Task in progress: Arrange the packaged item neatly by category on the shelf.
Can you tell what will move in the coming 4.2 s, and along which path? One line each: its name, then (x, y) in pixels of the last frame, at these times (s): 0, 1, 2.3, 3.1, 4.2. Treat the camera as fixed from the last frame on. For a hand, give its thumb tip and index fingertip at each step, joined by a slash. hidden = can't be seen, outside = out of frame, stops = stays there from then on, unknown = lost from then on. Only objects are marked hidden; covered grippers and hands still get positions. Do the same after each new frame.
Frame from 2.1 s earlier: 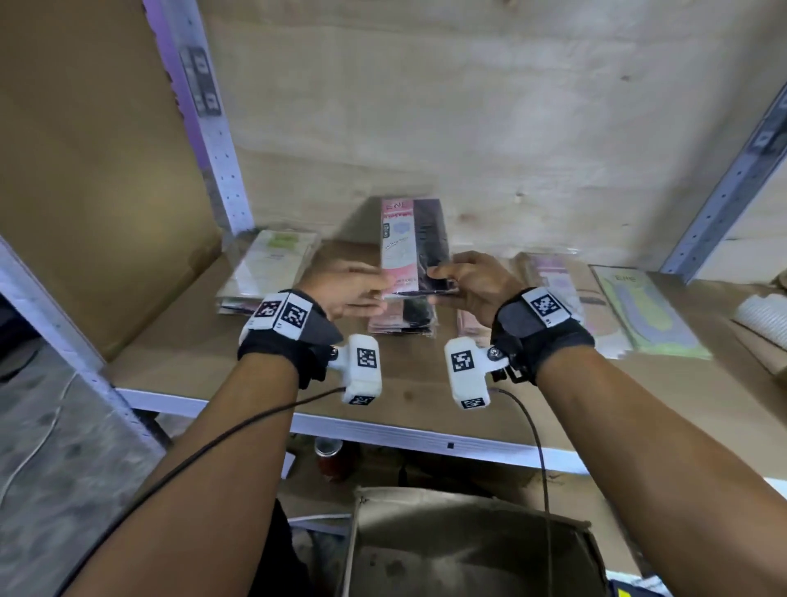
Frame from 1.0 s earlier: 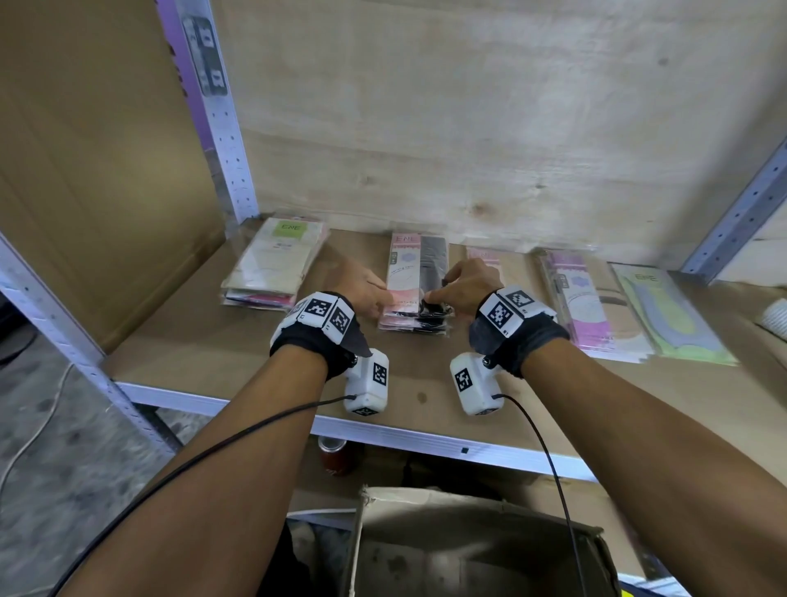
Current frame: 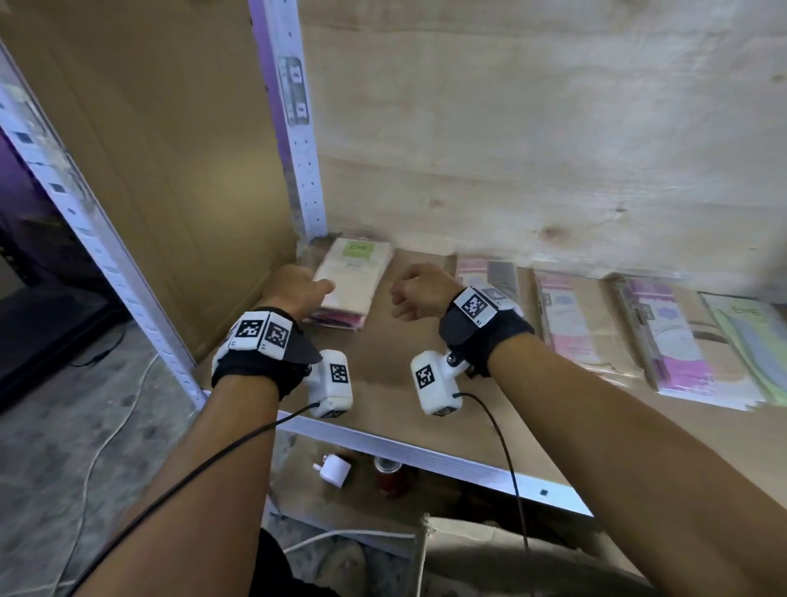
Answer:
green packet of white foot socks: (350, 275) (416, 254) (637, 337) outside (776, 349)
left hand: (332, 283)/(318, 297) (409, 216)/(406, 241) (586, 253)/(583, 274) outside/(753, 313) (777, 371)/(731, 336)
right hand: (396, 293)/(394, 294) (468, 292)/(457, 275) (695, 364)/(679, 350) outside outside

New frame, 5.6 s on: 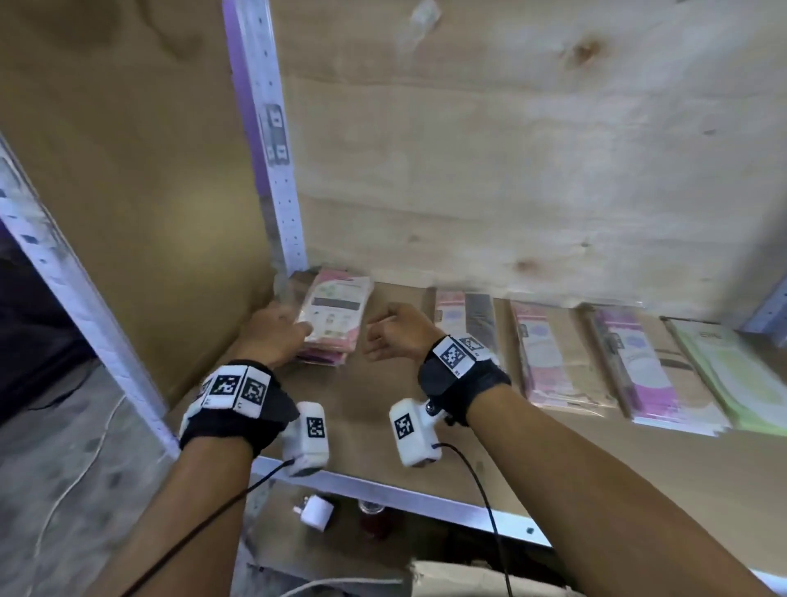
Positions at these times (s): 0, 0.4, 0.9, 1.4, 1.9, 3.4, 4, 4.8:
beige stockings packet with pink label: (334, 309) (346, 317) (373, 282) (502, 336) (548, 382) (559, 310) (564, 349) (570, 336)
left hand: (308, 327)/(299, 323) (308, 331)/(315, 336) (369, 253)/(373, 269) (504, 313)/(504, 313) (513, 287)/(494, 303) (551, 354)/(539, 338) (553, 371)/(529, 357) (511, 294)/(491, 323)
right hand: (373, 336)/(371, 329) (357, 340)/(362, 342) (451, 337)/(434, 307) (571, 363)/(559, 351) (635, 415)/(608, 387) (585, 351)/(597, 333) (586, 377)/(601, 366) (583, 342)/(589, 326)

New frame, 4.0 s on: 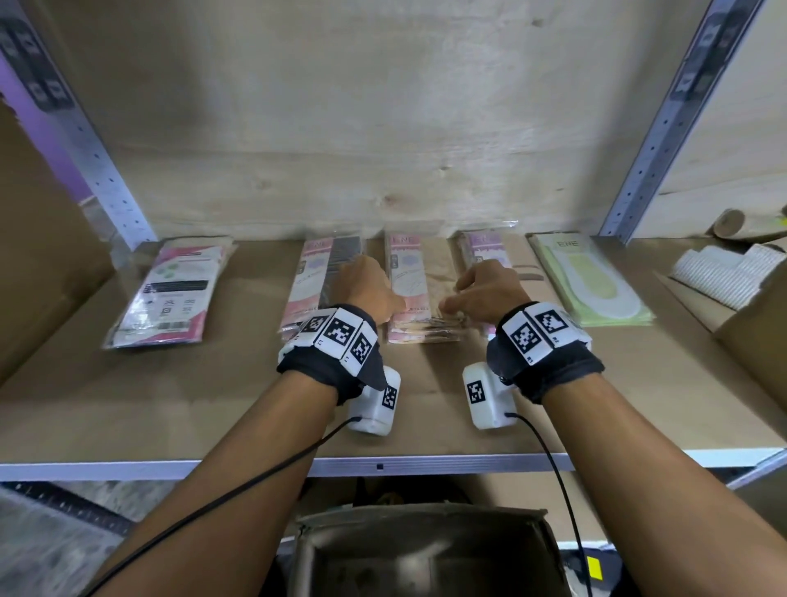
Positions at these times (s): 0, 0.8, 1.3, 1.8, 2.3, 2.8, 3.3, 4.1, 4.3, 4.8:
beige stockings packet with pink label: (422, 281) (409, 266) stops
black stockings packet with pink label: (173, 291) (173, 291) (173, 291) (171, 292) (163, 241) (349, 277) (390, 316) (390, 323) (398, 320) (366, 255)
left hand: (410, 304)/(389, 295) (343, 231)/(330, 266) (140, 278)/(128, 282) (146, 301)/(141, 308) (161, 214)/(192, 243) (321, 264)/(330, 264) (305, 228)/(310, 243) (328, 240)/(332, 283) (294, 233)/(312, 265) (350, 289)/(353, 285)
right hand: (441, 305)/(459, 291) (431, 270)/(439, 253) (241, 279)/(232, 273) (198, 312)/(199, 311) (248, 288)/(230, 268) (408, 280)/(408, 271) (443, 318)/(433, 298) (454, 329)/(441, 307) (459, 323)/(444, 304) (395, 277)/(413, 264)

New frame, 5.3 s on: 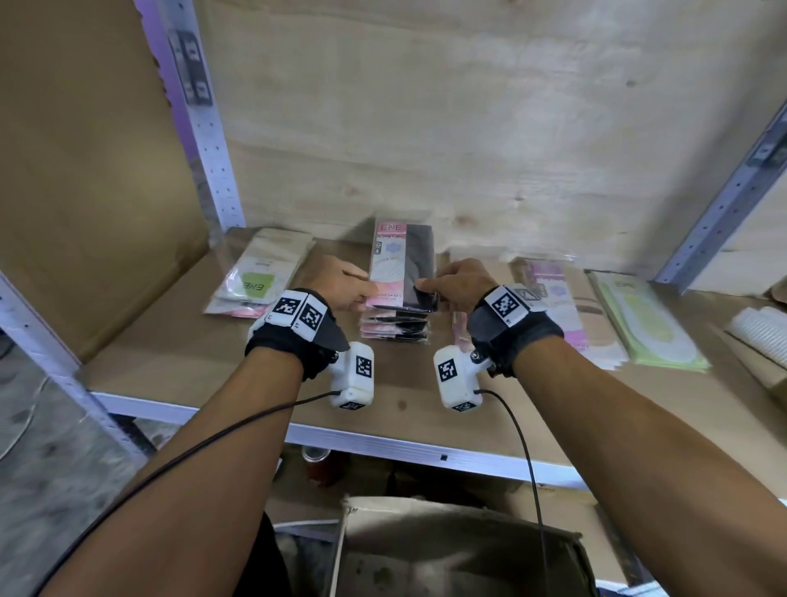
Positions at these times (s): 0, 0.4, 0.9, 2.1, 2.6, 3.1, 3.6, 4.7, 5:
black stockings packet with pink label: (402, 265) (401, 279) (401, 280) (395, 279) stops
green packet of beige foot socks: (264, 268) (264, 268) (264, 268) (270, 265) (299, 226) (426, 206) (496, 281) (532, 314) (532, 296)
left hand: (377, 293)/(374, 286) (377, 301)/(368, 294) (380, 300)/(371, 297) (241, 281)/(243, 287) (278, 251)/(282, 225) (419, 193)/(412, 195) (486, 242)/(477, 243) (489, 246)/(488, 272) (517, 319)/(517, 310)
right hand: (414, 284)/(429, 293) (411, 295)/(430, 292) (418, 298)/(430, 294) (289, 286)/(288, 283) (336, 218)/(331, 216) (510, 157)/(486, 189) (517, 310)/(508, 297) (567, 338)/(553, 327) (554, 333)/(544, 321)

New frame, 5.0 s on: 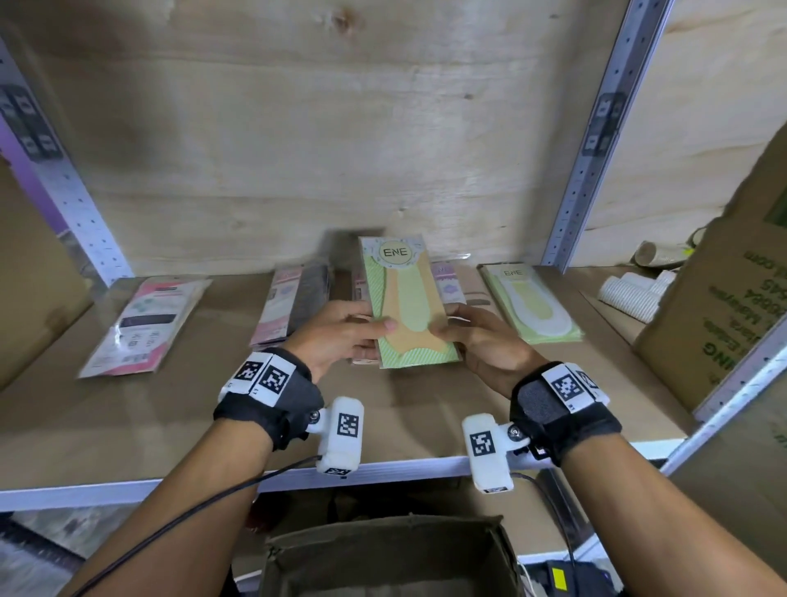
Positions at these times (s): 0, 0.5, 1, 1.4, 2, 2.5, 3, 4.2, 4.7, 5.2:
green packet of beige foot socks: (408, 302) (417, 299) (476, 289) (527, 278) (535, 300) (534, 300) (526, 299) stops
beige stockings packet with pink label: (145, 325) (145, 325) (145, 325) (145, 325) (145, 325) (145, 325) (145, 325) (148, 326) (153, 294) (282, 293)
left hand: (394, 326)/(397, 317) (388, 320)/(388, 312) (452, 309)/(444, 303) (510, 295)/(500, 293) (523, 312)/(498, 296) (517, 307)/(490, 287) (502, 257)/(481, 262) (95, 353)/(100, 362) (80, 265)/(121, 298) (244, 268)/(248, 268)
right hand: (433, 333)/(427, 322) (443, 331)/(447, 324) (509, 309)/(510, 312) (553, 312)/(559, 296) (570, 319)/(573, 313) (572, 323)/(570, 314) (543, 283)/(535, 277) (165, 353)/(168, 337) (173, 317)/(165, 304) (324, 308)/(324, 283)

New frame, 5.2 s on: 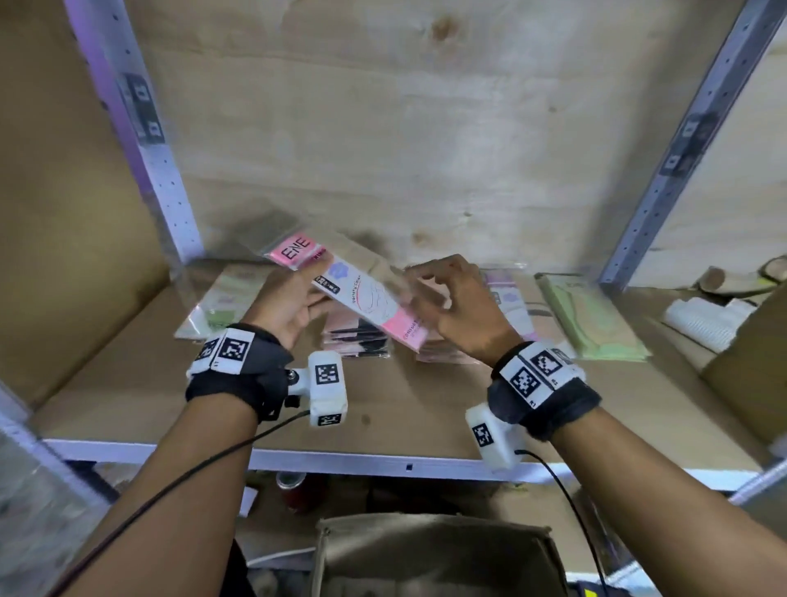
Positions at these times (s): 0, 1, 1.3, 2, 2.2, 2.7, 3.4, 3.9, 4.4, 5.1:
beige stockings packet with pink label: (357, 286) (438, 339) (430, 342) (440, 302) (444, 286) (448, 280) (447, 302) stops
left hand: (332, 259)/(333, 260) (381, 256)/(372, 290) (384, 293)/(383, 307) (363, 254)/(386, 291) (427, 300)/(420, 306) (418, 298)/(422, 292) (421, 309)/(419, 307) (431, 321)/(420, 310) (420, 287)/(414, 293) (210, 309)/(192, 311)
right hand: (406, 304)/(406, 280) (491, 347)/(478, 331) (483, 349)/(476, 339) (484, 318)/(479, 303) (476, 310)/(480, 296) (469, 303)/(478, 293) (467, 315)/(481, 313) (464, 316)/(483, 303) (470, 294)/(480, 292) (276, 293)/(273, 295)

